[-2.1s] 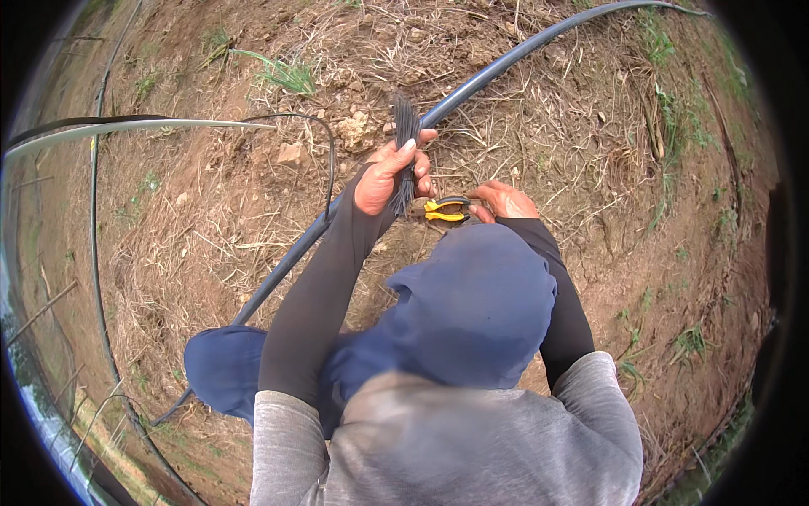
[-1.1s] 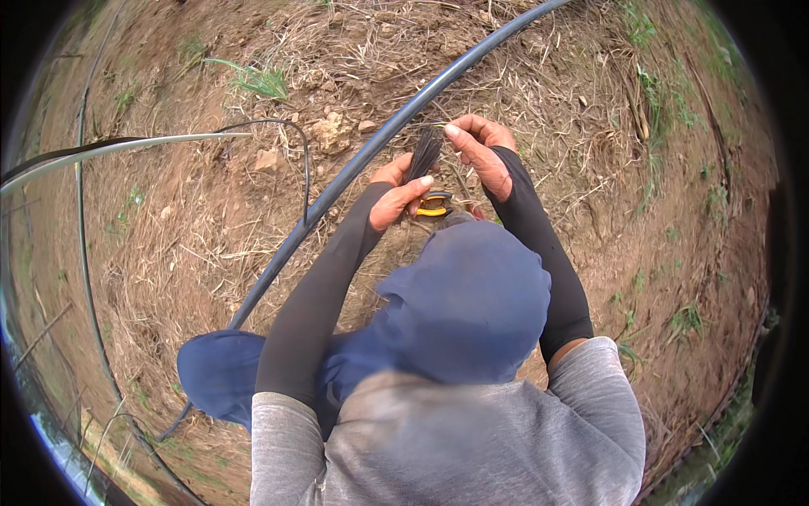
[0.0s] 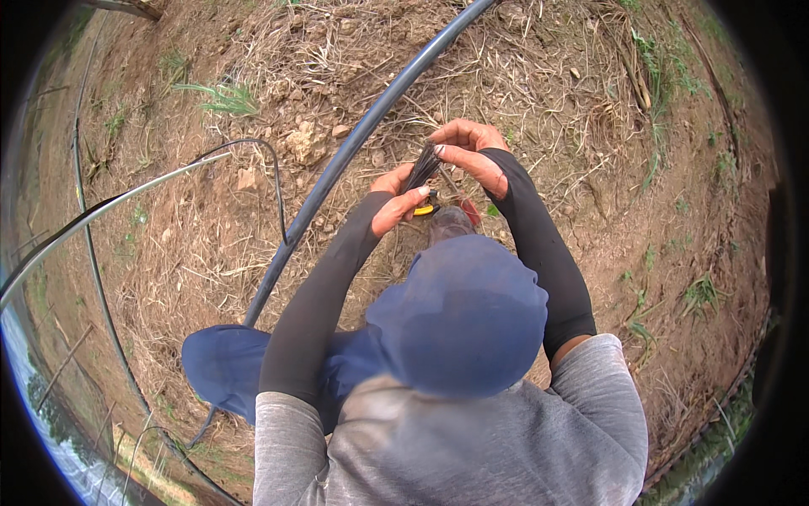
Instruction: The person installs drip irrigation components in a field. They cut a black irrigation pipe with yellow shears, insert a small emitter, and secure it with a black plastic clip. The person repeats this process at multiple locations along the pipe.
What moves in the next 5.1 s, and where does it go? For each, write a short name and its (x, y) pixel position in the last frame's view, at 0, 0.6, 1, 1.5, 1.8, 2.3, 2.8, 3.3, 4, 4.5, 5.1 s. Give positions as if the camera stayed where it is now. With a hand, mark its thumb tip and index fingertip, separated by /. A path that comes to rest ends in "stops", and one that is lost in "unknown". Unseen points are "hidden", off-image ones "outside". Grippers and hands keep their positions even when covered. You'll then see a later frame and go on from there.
bundle of black wire ties: (418, 176) (444, 153) (439, 144) (449, 154) (453, 159) (458, 159) (457, 157) (461, 145) (451, 154) stops
single black wire tie: (434, 142) (531, 118) (476, 152) hidden hidden hidden hidden hidden (485, 115) (241, 97) hidden
left hand: (428, 188)/(432, 179) (449, 145)/(455, 145) (434, 123)/(453, 125) (449, 142)/(457, 152) (456, 159)/(458, 168) (457, 175)/(443, 167) (447, 176)/(433, 175) (459, 162)/(437, 141) (450, 162)/(453, 167) (251, 121)/(295, 126) unknown
right hand: (440, 151)/(433, 138) (535, 113)/(532, 101) (489, 147)/(482, 135) (465, 137)/(447, 135) (453, 145)/(442, 147) (450, 149)/(447, 153) (444, 156)/(445, 162) (455, 132)/(451, 140) (489, 110)/(474, 93) (259, 91)/(263, 95) unknown

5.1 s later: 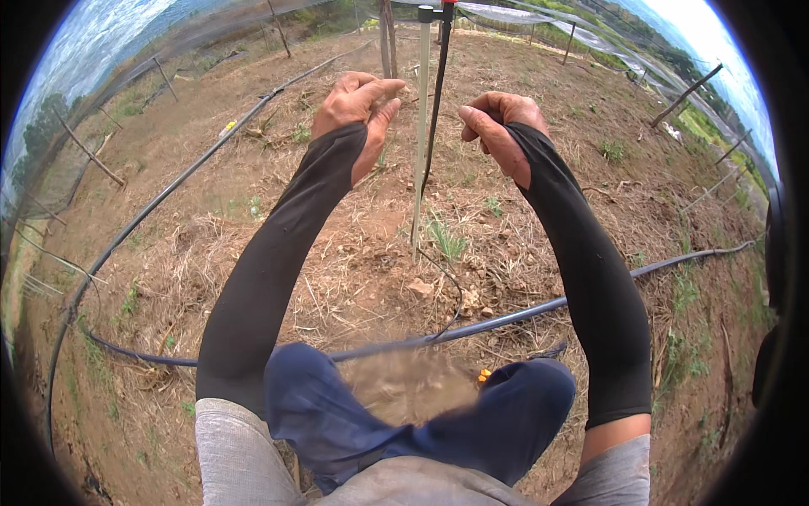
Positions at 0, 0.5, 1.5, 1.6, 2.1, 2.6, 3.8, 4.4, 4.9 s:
single black wire tie: (460, 111) (432, 100) hidden hidden hidden (418, 117) hidden (420, 120) (416, 98)
thin black sprinkler tube: (430, 152) (430, 152) (415, 183) (410, 183) (407, 198) (401, 188) (403, 185) (400, 192) (406, 182)
left hand: (393, 105)/(394, 93) (399, 97)/(402, 91) (425, 105)/(428, 118) (415, 108)/(419, 120) (426, 117)/(429, 118) (403, 117)/(396, 119) (418, 84)/(413, 95) (413, 134)/(411, 111) (410, 130)/(417, 112)
right hand: (467, 112)/(466, 128) (442, 107)/(441, 108) (451, 119)/(446, 107) (448, 120)/(444, 113) (453, 117)/(451, 113) (435, 132)/(433, 122) (416, 135)/(418, 133) (433, 102)/(439, 83) (422, 102)/(425, 89)

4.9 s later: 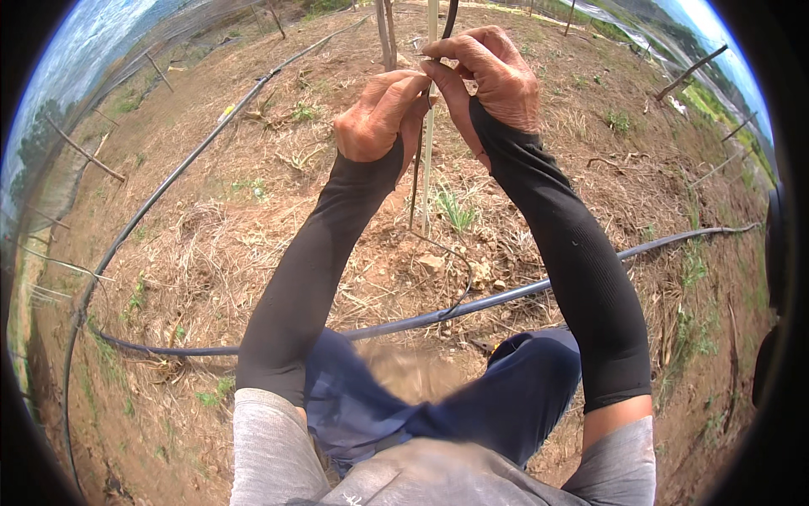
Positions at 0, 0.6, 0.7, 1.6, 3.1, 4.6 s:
thin black sprinkler tube: (418, 152) (412, 132) (411, 132) (419, 131) (421, 126) (420, 134)
left hand: (420, 98)/(427, 78) (420, 66)/(425, 72) (418, 66)/(424, 72) (420, 60)/(436, 69) (426, 69)/(421, 62) (427, 75)/(422, 67)
right hand: (433, 67)/(436, 53) (452, 68)/(450, 68) (451, 66)/(448, 67) (448, 67)/(438, 69) (439, 70)/(442, 62) (446, 81)/(446, 66)

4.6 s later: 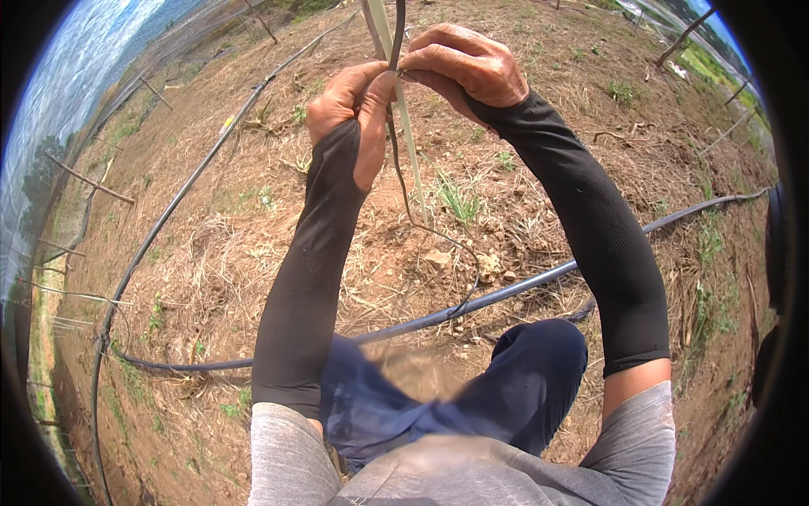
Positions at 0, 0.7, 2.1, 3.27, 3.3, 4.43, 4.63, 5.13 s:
bundle of black wire ties: (582, 311) (582, 311) (582, 311) (582, 311) (582, 311) (582, 311) (582, 311) (592, 297)
thin black sprinkler tube: (393, 139) (394, 141) (396, 140) (396, 140) (396, 141) (389, 197) stops
left hand: (391, 75)/(387, 65) (392, 74)/(392, 68) (391, 78)/(390, 70) (386, 74)/(386, 67) (387, 74)/(387, 67) (326, 130)/(303, 102) (423, 237)/(421, 231) (502, 346)/(502, 341)
right hand: (413, 77)/(409, 62) (409, 64)/(403, 77) (410, 66)/(407, 66) (397, 69)/(409, 79) (398, 67)/(409, 80) (580, 194)/(572, 184) (593, 318)/(593, 311) (574, 322)/(574, 314)

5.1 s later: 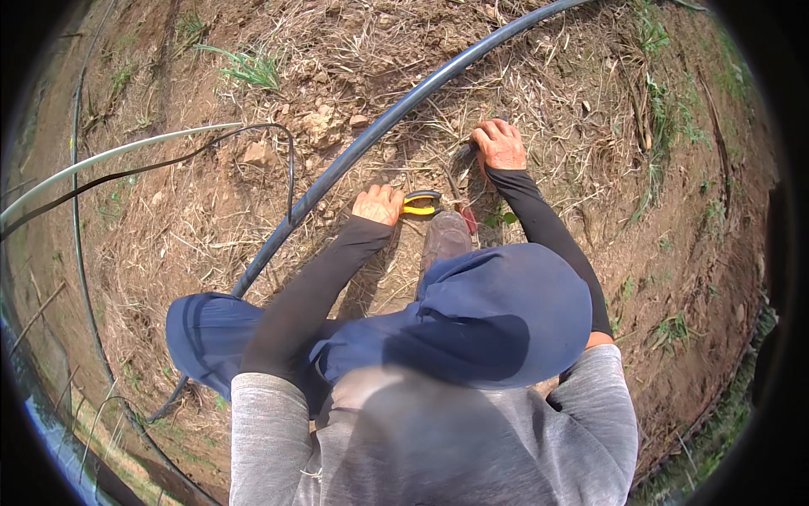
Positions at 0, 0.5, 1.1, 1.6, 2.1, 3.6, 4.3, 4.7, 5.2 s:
bundle of black wire ties: (478, 149) (509, 168) (592, 149) hidden (673, 472) hidden hidden hidden (684, 25)
yellow-handled pliers: (412, 204) (406, 187) (407, 170) (365, 386) outside hidden hidden hidden (686, 34)
red-handled awl: (468, 218) (468, 218) (534, 187) (710, 347) (639, 483) hidden hidden hidden hidden
left hand: (397, 208)/(394, 202) (395, 204)/(388, 195) (402, 199)/(402, 185) (374, 400)/(373, 376) outside unknown
right hand: (484, 146)/(480, 135) (519, 177)/(528, 173) (553, 183)/(558, 184) (704, 319)/(701, 325) (640, 453)/(639, 456) unknown

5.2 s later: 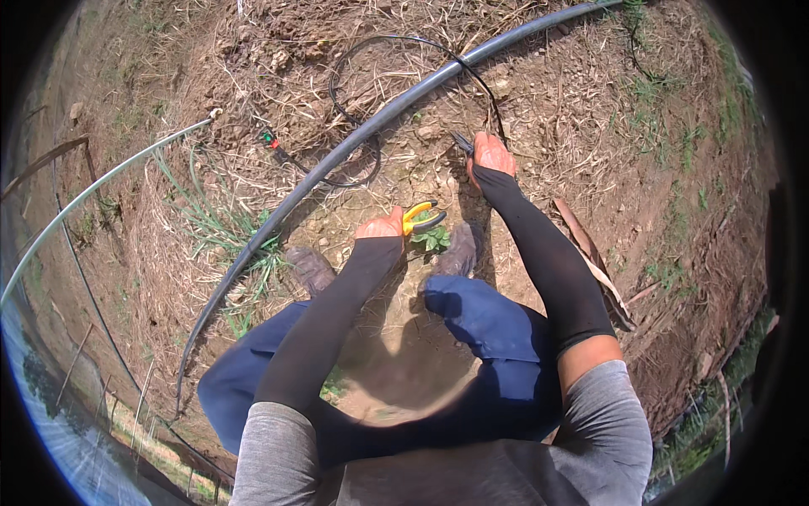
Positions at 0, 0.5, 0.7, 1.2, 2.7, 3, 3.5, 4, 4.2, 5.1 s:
bundle of black wire ties: (469, 149) (453, 173) stops
red-handled awl: (479, 224) (472, 172) (473, 167) (468, 165) hidden (354, 106) (274, 161) (246, 158) (241, 159) (235, 158)
long black irrigation pipe: (329, 164) (320, 169) (268, 218) (271, 176) (263, 119) (258, 124) (248, 149) stops
left hand: (399, 234)/(393, 221) (310, 189)/(304, 177) (272, 224)/(266, 207) (275, 193)/(265, 180) (267, 129)/(248, 115) (254, 132)/(246, 121) (254, 153)/(236, 142) (249, 157)/(233, 147) (250, 156)/(234, 148) (251, 156)/(237, 154)
right hand: (472, 158)/(479, 148) (469, 170)/(463, 154) (470, 174)/(466, 168) (480, 174)/(470, 158) (356, 129)/(357, 118) (358, 118)/(358, 109) (286, 173)/(280, 149) (253, 164)/(251, 150) (248, 162)/(247, 152) (235, 161)/(242, 149)

